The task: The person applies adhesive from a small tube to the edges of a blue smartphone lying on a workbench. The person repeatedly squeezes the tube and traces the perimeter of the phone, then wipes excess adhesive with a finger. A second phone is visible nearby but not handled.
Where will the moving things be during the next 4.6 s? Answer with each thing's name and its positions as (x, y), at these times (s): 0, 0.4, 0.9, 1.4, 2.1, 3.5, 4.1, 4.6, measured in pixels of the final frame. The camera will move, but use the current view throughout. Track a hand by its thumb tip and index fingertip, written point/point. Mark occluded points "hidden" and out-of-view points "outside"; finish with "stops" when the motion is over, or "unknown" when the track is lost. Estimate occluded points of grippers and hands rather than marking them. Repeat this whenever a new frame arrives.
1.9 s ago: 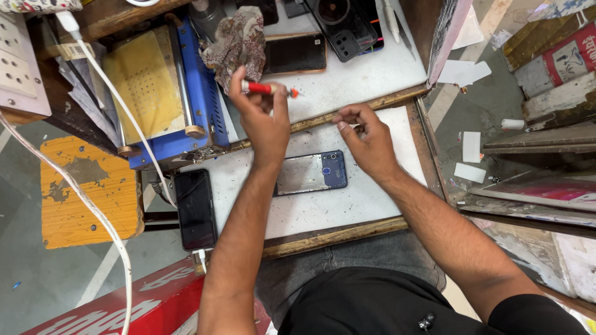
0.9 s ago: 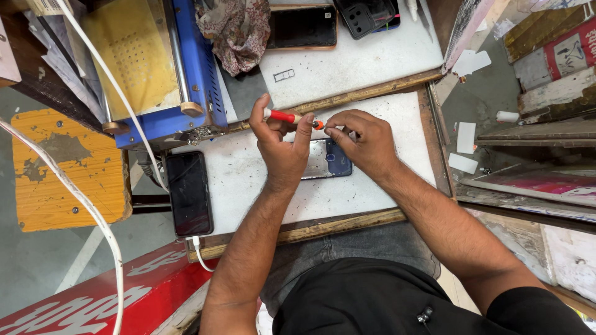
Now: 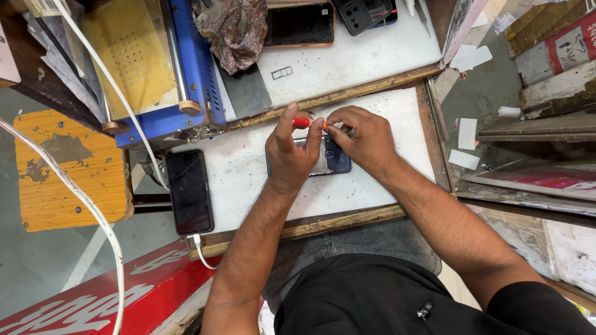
red and white screwdriver-like tool with orange tip: (306, 123) (304, 121) (319, 159) (328, 154) (329, 156) (328, 157) hidden hidden
left hand: (321, 122)/(295, 106) (316, 121)/(289, 103) (335, 160)/(315, 141) (348, 161)/(329, 136) (348, 162)/(330, 140) (346, 163)/(328, 140) (347, 164)/(358, 140) (347, 158)/(365, 139)
right hand: (328, 131)/(331, 123) (327, 132)/(332, 123) (369, 95)/(361, 109) (379, 95)/(367, 105) (374, 95)/(365, 104) (374, 96)/(364, 103) (372, 94)/(363, 103) (376, 89)/(366, 98)

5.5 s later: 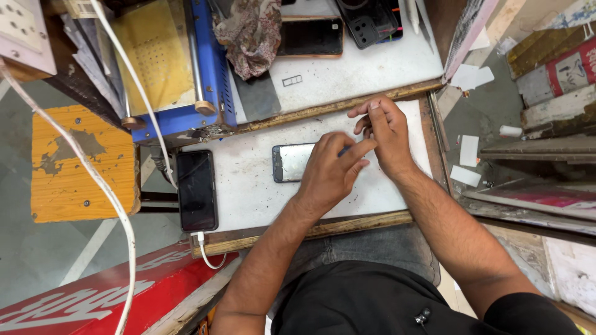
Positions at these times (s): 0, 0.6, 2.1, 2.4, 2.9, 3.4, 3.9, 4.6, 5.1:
red and white screwdriver-like tool with orange tip: hidden hidden (292, 112) (299, 117) (319, 127) (301, 128) (253, 164) (262, 157) (274, 150)
left hand: (365, 164)/(372, 142) (365, 163)/(382, 147) (301, 109)/(268, 88) (308, 114)/(278, 94) (332, 130)/(310, 109) (313, 126)/(289, 111) (263, 157)/(236, 150) (278, 155)/(250, 143) (283, 156)/(275, 134)
right hand: (375, 103)/(362, 114) (387, 104)/(370, 93) (334, 135)/(335, 117) (337, 133)/(338, 126) (339, 135)/(341, 129) (341, 128)/(338, 112) (365, 113)/(357, 111) stops

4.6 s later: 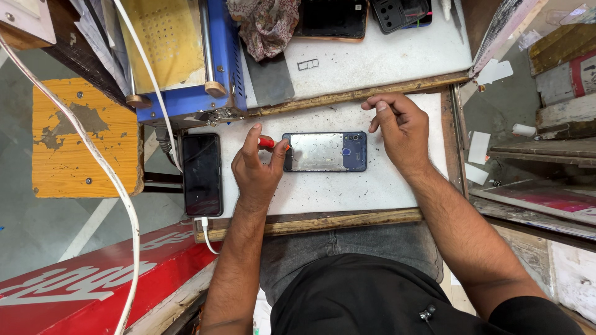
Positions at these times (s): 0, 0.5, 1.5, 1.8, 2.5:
red and white screwdriver-like tool with orange tip: (270, 144) (284, 138) (283, 134) (286, 139) (286, 138)
left hand: (287, 142)/(258, 128) (292, 145)/(286, 121) (289, 132)/(286, 116) (289, 140)/(295, 124) (292, 138)/(293, 121)

